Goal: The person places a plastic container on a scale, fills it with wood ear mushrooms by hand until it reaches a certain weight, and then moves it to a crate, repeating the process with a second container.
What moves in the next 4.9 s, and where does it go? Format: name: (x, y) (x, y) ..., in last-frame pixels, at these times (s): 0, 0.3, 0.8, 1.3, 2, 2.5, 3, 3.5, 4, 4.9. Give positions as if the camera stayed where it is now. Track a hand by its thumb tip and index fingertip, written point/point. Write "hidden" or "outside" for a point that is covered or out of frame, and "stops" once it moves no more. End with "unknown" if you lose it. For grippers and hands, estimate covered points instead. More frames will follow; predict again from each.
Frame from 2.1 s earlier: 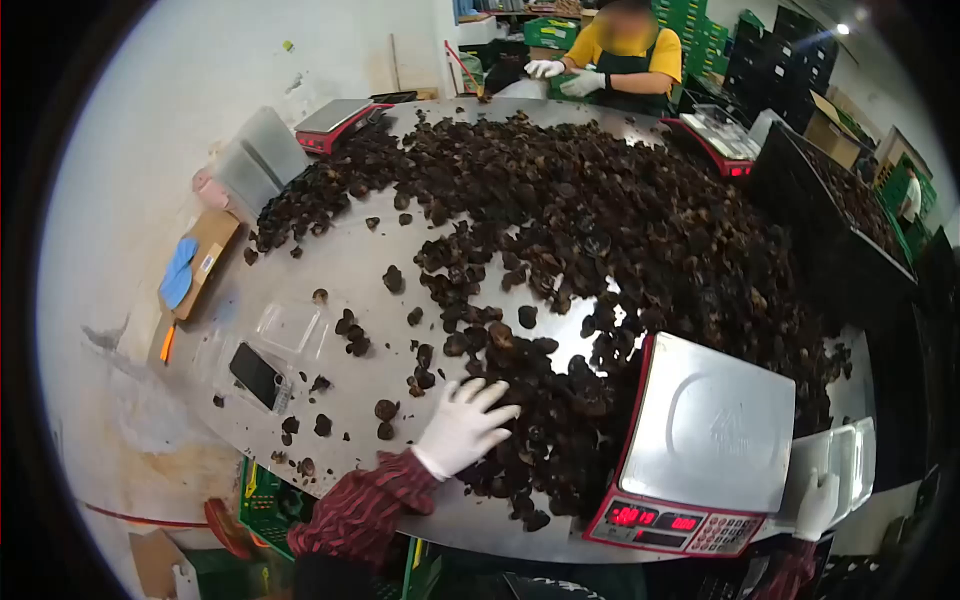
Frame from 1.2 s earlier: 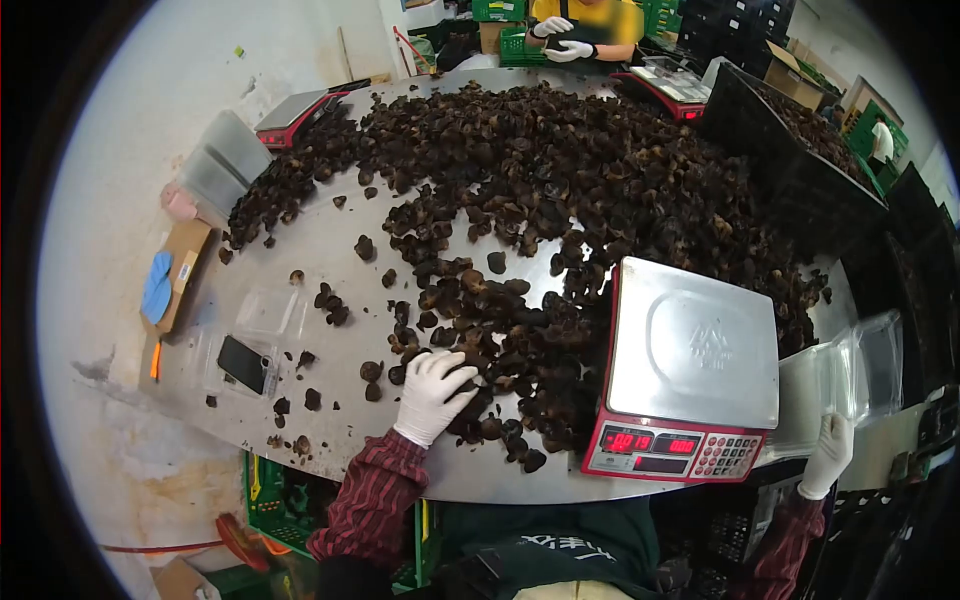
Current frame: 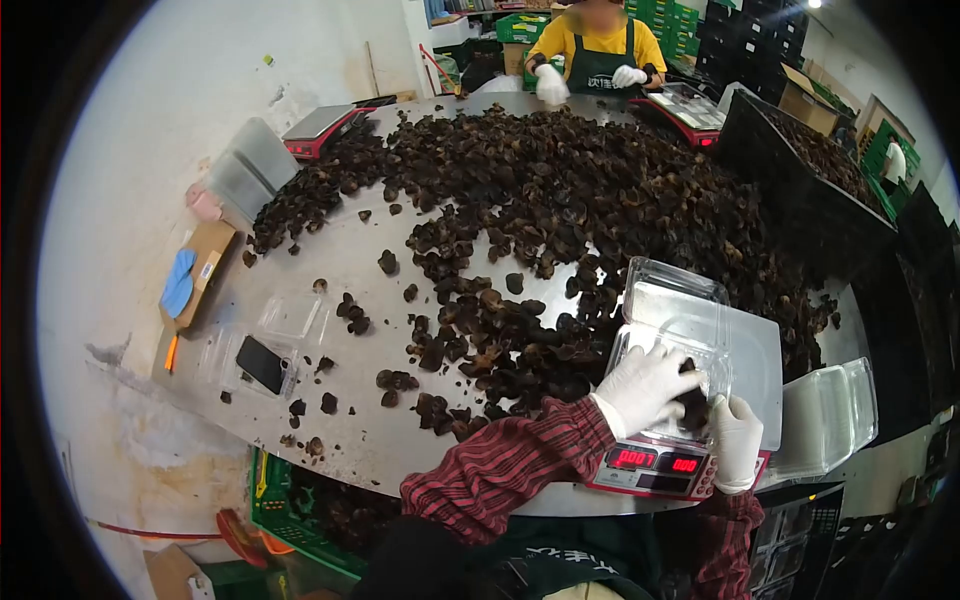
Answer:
handful of wood ear mushrooms: (687, 390) (662, 396) (662, 396) hidden hidden hidden hidden hidden hidden hidden
left hand: (675, 410)/(701, 374) (573, 327)/(577, 286) (530, 313)/(529, 300) (692, 414)/(721, 360) (531, 383)/(525, 371) (407, 436)/(396, 398) (487, 386)/(487, 371) (682, 381)/(697, 343) (626, 320)/(629, 300) (563, 333)/(564, 326)
right hand: (720, 395)/(710, 403) (728, 398)/(721, 403) (725, 399)/(715, 408) (723, 403)/(719, 408) (744, 409)/(734, 415) (754, 415)/(745, 419) (724, 415)/(724, 412) (727, 412)/(731, 406) (731, 413)/(726, 424) (753, 417)/(735, 432)

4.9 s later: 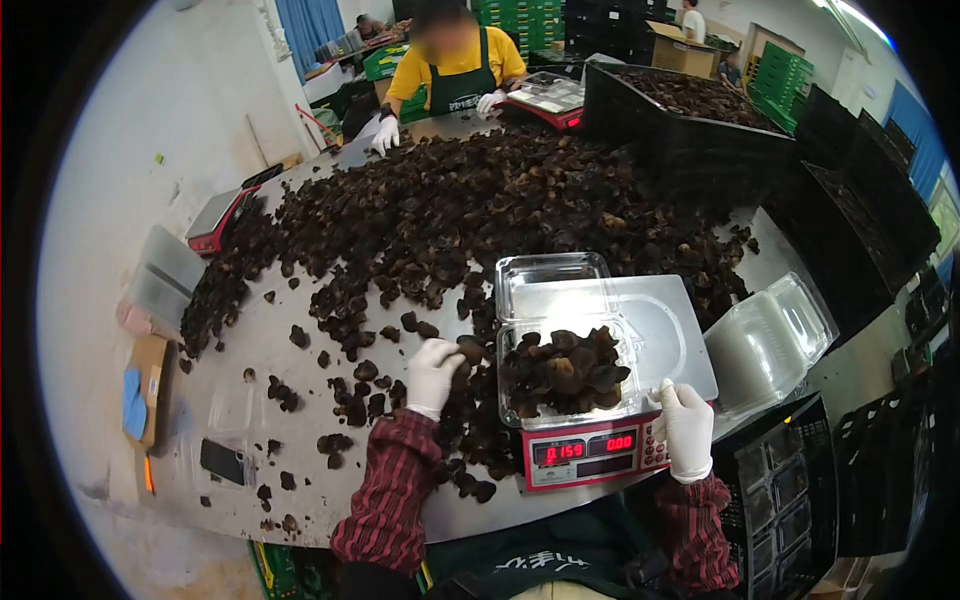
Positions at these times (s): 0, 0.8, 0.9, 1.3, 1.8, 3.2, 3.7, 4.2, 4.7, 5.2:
clear plastic clamshell container: (564, 337) (562, 335) (562, 335) (564, 339) (563, 371) (806, 442) hidden hidden hidden hidden
clear plastic clamshell container: hidden hidden hidden hidden hidden (771, 333) (771, 333) (770, 334) (640, 333) (617, 349)
left hand: (457, 357)/(456, 350) (503, 353)/(501, 339) (529, 373)/(529, 363) (504, 309)/(505, 284) (511, 417)/(499, 373) (587, 486)/(599, 474) (499, 482)/(506, 457) (503, 425)/(496, 385) (412, 444)/(404, 432) (402, 407)/(398, 387)
right hand: (666, 379)/(654, 399) (642, 385)/(641, 398) (627, 387)/(628, 400) (629, 386)/(632, 408) (639, 397)/(626, 416) (788, 464)/(785, 457) (774, 351)/(781, 353) (759, 364)/(770, 370) (647, 427)/(653, 423) (676, 395)/(691, 379)

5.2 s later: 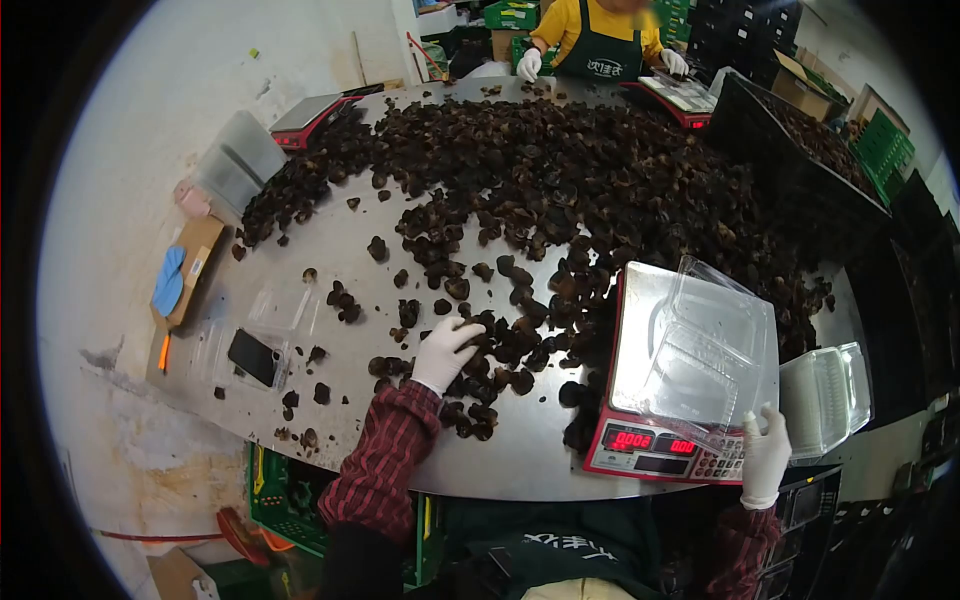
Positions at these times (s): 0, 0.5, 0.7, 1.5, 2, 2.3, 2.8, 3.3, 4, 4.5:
clear plastic clamshell container: (702, 355) (681, 334) (668, 330) stops
handful of wood ear mushrooms: (480, 333) (696, 349) (676, 369) (665, 380) (665, 380) (665, 380) hidden hidden hidden hidden
left hand: (478, 349)/(482, 328) (680, 373)/(691, 363) (677, 415)/(710, 377) (446, 392)/(436, 376) (443, 397)/(432, 375) (426, 371)/(422, 365) (683, 415)/(692, 386) (518, 355)/(530, 329) (500, 334)/(498, 325) (684, 382)/(697, 355)
right hand: (750, 415)/(765, 405) (716, 395)/(708, 413) (721, 389)/(710, 402) (743, 400)/(733, 406) (740, 402)/(729, 407) (724, 400)/(716, 404) (718, 387)/(704, 397) (740, 392)/(728, 405) (725, 398)/(717, 400) (721, 398)/(715, 401)

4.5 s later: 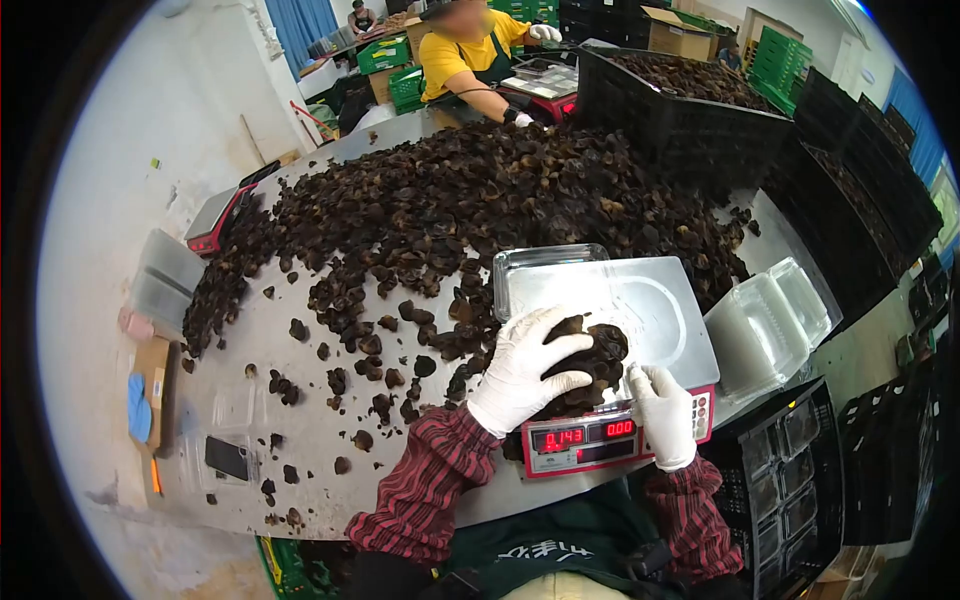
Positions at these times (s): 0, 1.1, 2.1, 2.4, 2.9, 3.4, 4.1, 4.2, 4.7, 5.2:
clear plastic clamshell container: (558, 328) (560, 333) (560, 333) (560, 333) (560, 333) (560, 333) (556, 324) (558, 324) (559, 319) (548, 360)
left hand: (576, 373)/(580, 344) (513, 397)/(527, 382) (333, 498)/(325, 479) (459, 401)/(456, 382) (445, 426)/(442, 402) (417, 356)/(415, 335) (591, 408)/(610, 367) (567, 385)/(580, 355) (491, 273)/(483, 241) (500, 408)/(485, 363)
right hand: (633, 373)/(631, 377) (556, 398)/(574, 400) (712, 367)/(698, 377) (682, 377)/(672, 384) (669, 372)/(659, 378) (636, 388)/(631, 401) (633, 384)/(635, 383) (642, 385)/(645, 382) (636, 381)/(626, 411) (642, 386)/(625, 409)

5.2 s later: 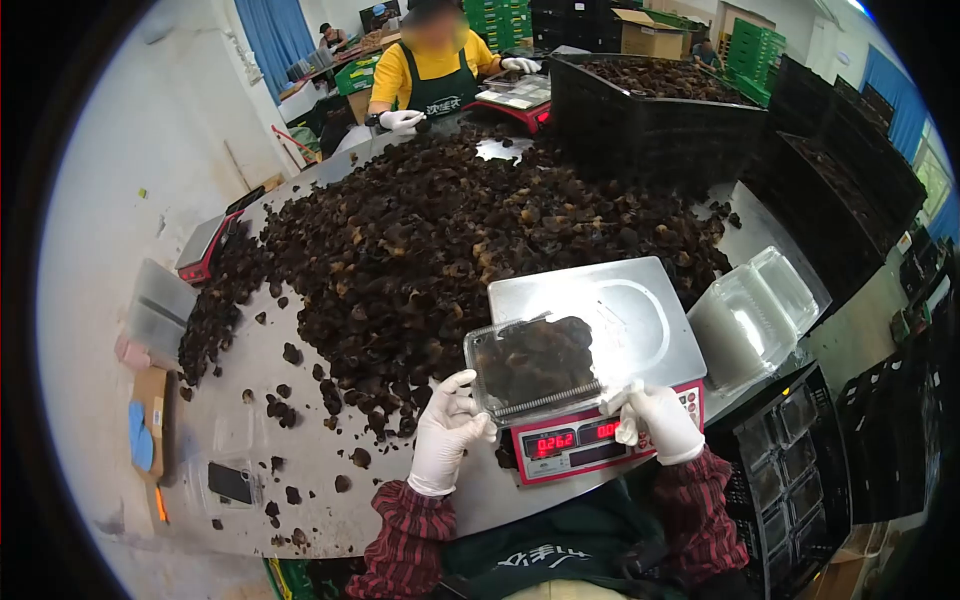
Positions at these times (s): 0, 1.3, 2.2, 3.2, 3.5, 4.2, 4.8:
clear plastic clamshell container: (533, 367) (825, 461) hidden hidden hidden hidden hidden
clear plastic clamshell container: (758, 310) (758, 310) (756, 308) (736, 286) (592, 324) (602, 326) (606, 325)
left hand: (488, 417)/(471, 374) (464, 427)/(467, 414) (433, 432)/(435, 401) (468, 440)/(470, 426) (429, 395)/(432, 389) (328, 468)/(330, 463) (420, 398)/(417, 379)
right hand: (626, 386)/(612, 409) (817, 470)/(806, 474) (730, 328)/(741, 336) (711, 340)/(717, 343) (601, 427)/(609, 404) (696, 350)/(691, 359) (670, 367)/(674, 374)

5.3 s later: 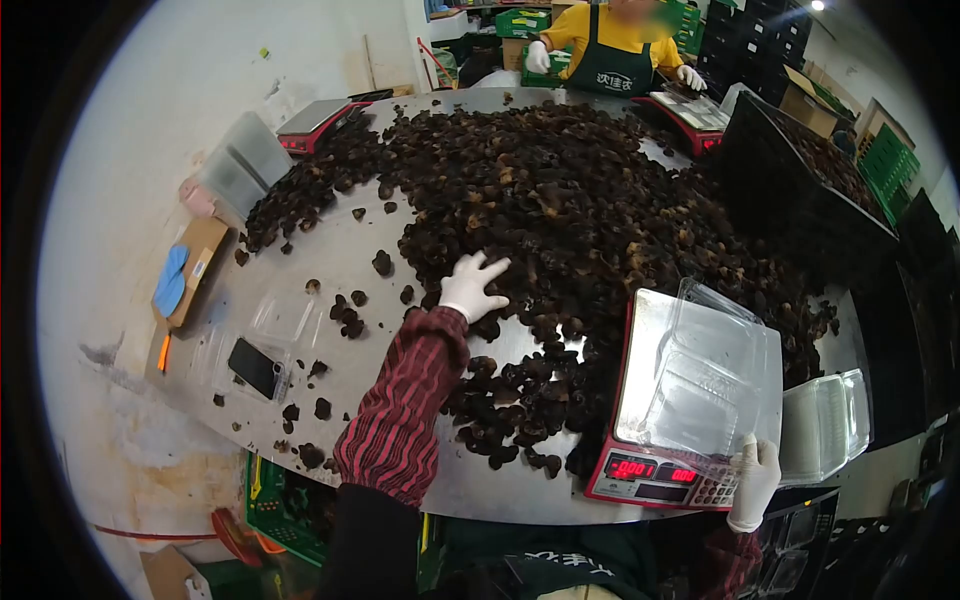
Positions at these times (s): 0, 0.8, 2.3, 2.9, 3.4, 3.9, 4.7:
clear plastic clamshell container: (708, 372) (700, 373) (669, 370) (671, 365) (668, 364) (675, 369) (676, 367)
handful of wood ear mushrooms: hidden (543, 400) (657, 402) hidden hidden hidden hidden
left hand: (505, 305)/(506, 263) (546, 407)/(558, 391) (467, 363)/(460, 359) (686, 455)/(703, 422) (518, 375)/(524, 332) (553, 361)/(561, 334) (617, 393)/(636, 365)
right hand: (748, 439)/(746, 443) (743, 434)/(734, 444) (717, 432)/(716, 430) (726, 417)/(721, 417) (721, 424)/(715, 429) (718, 426)/(710, 434) (736, 429)/(728, 433)

